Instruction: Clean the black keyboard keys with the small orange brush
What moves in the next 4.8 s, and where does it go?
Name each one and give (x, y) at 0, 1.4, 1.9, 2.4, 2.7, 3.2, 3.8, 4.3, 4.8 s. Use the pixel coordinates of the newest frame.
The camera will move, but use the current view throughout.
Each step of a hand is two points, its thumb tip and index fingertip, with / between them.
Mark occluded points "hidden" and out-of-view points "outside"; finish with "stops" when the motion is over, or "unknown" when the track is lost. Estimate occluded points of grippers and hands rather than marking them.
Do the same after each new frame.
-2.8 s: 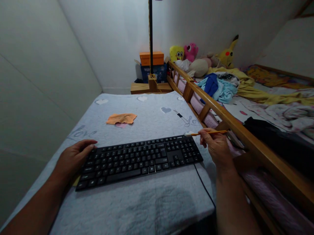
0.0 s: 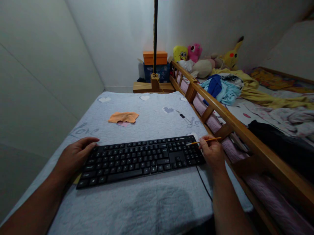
small orange brush: (204, 141) (208, 144) (203, 144) (215, 143) (208, 146) (203, 149) (208, 149) (208, 150) (222, 150)
right hand: (201, 139)/(201, 143) (206, 141)/(206, 146) (200, 142)/(201, 147) (212, 140)/(211, 145) (205, 142)/(205, 149) (200, 146)/(201, 152) (207, 145)/(206, 152) (206, 146)/(206, 152) (218, 146)/(217, 151)

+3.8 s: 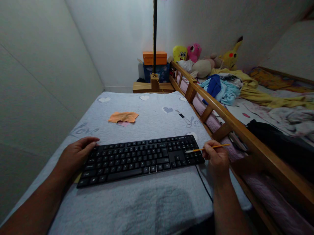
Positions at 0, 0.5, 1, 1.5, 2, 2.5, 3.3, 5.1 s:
small orange brush: (207, 148) (207, 149) (220, 149) (203, 149) (213, 151) (204, 155) (213, 155) (180, 139)
right hand: (205, 144)/(205, 151) (205, 145)/(205, 151) (216, 145)/(216, 150) (200, 146)/(201, 152) (210, 147)/(210, 154) (201, 152)/(202, 157) (211, 151)/(209, 156) (178, 139)/(176, 141)

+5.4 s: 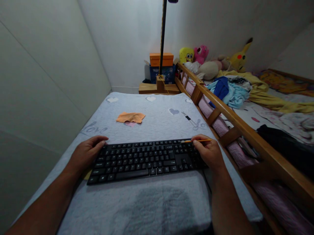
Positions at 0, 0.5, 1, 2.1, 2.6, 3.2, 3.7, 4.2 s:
small orange brush: (196, 141) (192, 142) (190, 144) (202, 140) stops
right hand: (194, 141)/(191, 143) (191, 142)/(188, 144) (189, 144)/(186, 145) (200, 136)/(198, 141) (201, 135)/(198, 140) (201, 135)/(198, 140) (201, 136)/(198, 142) (201, 137)/(199, 143)

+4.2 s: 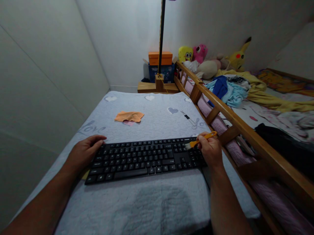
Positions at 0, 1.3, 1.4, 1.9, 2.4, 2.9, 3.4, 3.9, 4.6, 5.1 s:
small orange brush: (201, 140) (188, 141) (189, 140) (186, 141) (188, 141) (199, 138) (190, 133) (186, 130) (185, 130) (188, 130)
right hand: (200, 136)/(198, 142) (184, 138)/(185, 141) (185, 137)/(186, 141) (183, 139)/(183, 143) (185, 138)/(185, 144) (197, 135)/(196, 139) (187, 133)/(187, 133) (182, 128)/(182, 130) (183, 127)/(182, 130) (185, 128)/(184, 131)

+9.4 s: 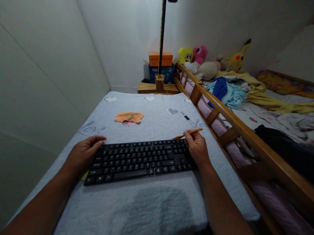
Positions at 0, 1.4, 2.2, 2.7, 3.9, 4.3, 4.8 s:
right hand: (185, 132)/(183, 134) (184, 133)/(182, 135) (190, 135)/(186, 134) (183, 138)/(179, 139) stops

